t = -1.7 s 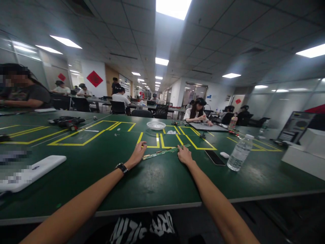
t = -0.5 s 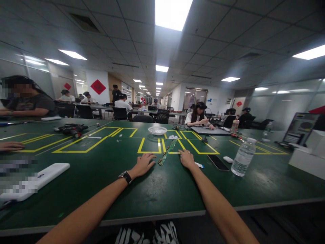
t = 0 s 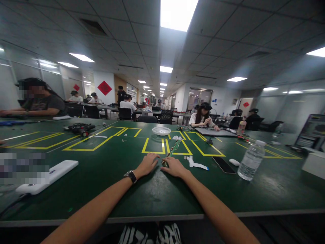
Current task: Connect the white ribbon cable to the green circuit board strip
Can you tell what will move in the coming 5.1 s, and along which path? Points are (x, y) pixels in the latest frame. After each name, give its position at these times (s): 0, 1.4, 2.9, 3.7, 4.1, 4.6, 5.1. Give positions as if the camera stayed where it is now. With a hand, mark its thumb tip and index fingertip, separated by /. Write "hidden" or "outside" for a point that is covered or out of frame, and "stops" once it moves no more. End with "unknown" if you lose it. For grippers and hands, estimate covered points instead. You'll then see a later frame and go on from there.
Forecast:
green circuit board strip: (173, 150) (163, 150) (164, 157) (159, 163) (160, 170) (153, 180) (157, 180)
left hand: (157, 160)/(160, 159) (160, 155)/(162, 159) (157, 150)/(158, 151) (158, 157)/(158, 152) (161, 156)/(161, 154) (158, 151)/(157, 152) (156, 154)/(157, 151)
right hand: (161, 169)/(162, 160) (159, 164)/(157, 159) (162, 163)/(159, 161) (162, 158)/(162, 162) (164, 157)/(166, 160) (159, 163)/(160, 166) (190, 163)/(192, 161)

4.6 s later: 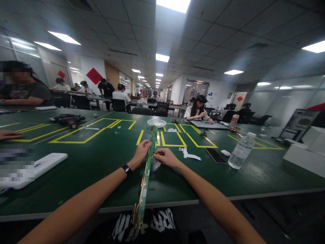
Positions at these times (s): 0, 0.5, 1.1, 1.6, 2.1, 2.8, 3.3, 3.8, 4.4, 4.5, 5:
green circuit board strip: (147, 171) (151, 171) (140, 176) (141, 182) (153, 176) (149, 179) stops
white ribbon cable: (189, 155) (185, 152) (171, 153) (164, 159) (165, 158) (165, 161) stops
left hand: (152, 142)/(152, 144) (150, 145)/(151, 142) (147, 137)/(147, 142) (152, 145)/(150, 146) (154, 145)/(152, 143) stops
right hand: (154, 155)/(154, 158) (184, 154)/(186, 152) (173, 153)/(168, 146) (162, 154)/(160, 151) (161, 153)/(161, 150) (158, 151)/(160, 156) stops

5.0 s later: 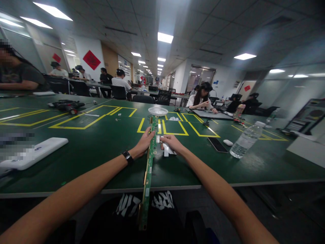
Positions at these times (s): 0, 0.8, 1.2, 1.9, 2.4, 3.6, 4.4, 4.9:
left hand: (156, 132)/(157, 128) (155, 131)/(156, 129) (155, 131)/(157, 129) (156, 133)/(157, 131) (156, 133)/(156, 130) (155, 131)/(156, 130) (155, 133)/(156, 131) (151, 130)/(150, 127)

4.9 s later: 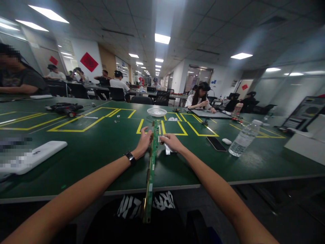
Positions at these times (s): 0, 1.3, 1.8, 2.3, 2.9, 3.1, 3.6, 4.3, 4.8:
green circuit board strip: (152, 165) (164, 140) (167, 139) (169, 137) (166, 138) (169, 140) (164, 134) (152, 148) (148, 152)
white ribbon cable: (168, 148) hidden hidden (201, 144) (201, 144) (201, 144) (201, 144) (201, 144) (188, 144)
left hand: (150, 131)/(149, 128) (149, 132)/(150, 128) (154, 138)/(157, 134) (154, 139)/(157, 134) (154, 138)/(157, 135) (154, 139)/(157, 135) (158, 140)/(158, 136) (152, 134)/(150, 133) (154, 133)/(151, 134)
right hand: (160, 137)/(160, 142) (178, 139)/(175, 135) (179, 138)/(177, 135) (188, 136)/(186, 134) (163, 141)/(163, 142) (165, 141)/(169, 136) (170, 142)/(169, 141) (155, 142)/(154, 141) (190, 138)/(190, 138)

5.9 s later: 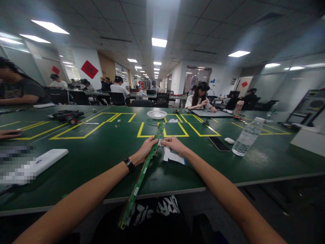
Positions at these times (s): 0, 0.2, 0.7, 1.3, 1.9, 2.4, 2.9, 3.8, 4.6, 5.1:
green circuit board strip: (146, 167) (145, 168) (146, 170) (148, 172) (163, 151) (168, 147) (168, 146) (167, 146) (169, 145) (170, 143)
white ribbon cable: (171, 155) (170, 156) (171, 157) (174, 158) (184, 149) (189, 150) (183, 147) stops
left hand: (159, 140)/(159, 141) (159, 139)/(158, 140) (159, 140)/(160, 139) (160, 142)/(161, 141) (149, 132)/(150, 133) (149, 132)/(153, 133) (149, 130)/(154, 135) (153, 133)/(157, 138) (154, 135)/(159, 139) (154, 136)/(159, 139)
right hand: (160, 142)/(164, 147) (160, 143)/(163, 148) (160, 144)/(164, 148) (160, 145)/(164, 149) (177, 138)/(179, 142) (184, 141)/(185, 139) (184, 140)/(185, 138) (183, 140)/(183, 135) (183, 140)/(184, 137) (183, 140)/(183, 133)

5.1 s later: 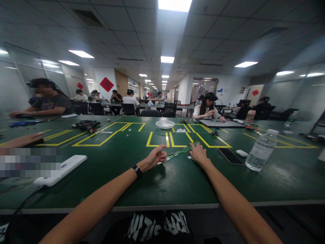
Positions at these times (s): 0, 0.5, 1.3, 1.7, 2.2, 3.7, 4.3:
green circuit board strip: (178, 153) (176, 165) (175, 148) (171, 163) (152, 173) (152, 176) (152, 177)
white ribbon cable: (190, 157) (199, 158) (199, 158) (199, 158) hidden (177, 169) (180, 168)
left hand: (163, 146)/(168, 149) (162, 144)/(164, 147) (165, 148)/(166, 149) (163, 147)/(164, 149) (163, 146)/(161, 148) (168, 150)/(167, 150) (168, 151)/(168, 151)
right hand: (191, 151)/(190, 144) (181, 153)/(177, 153) (180, 155)/(178, 150) (167, 157)/(163, 150) (187, 148)/(190, 148) (168, 154)/(169, 157) (168, 154)/(169, 157)

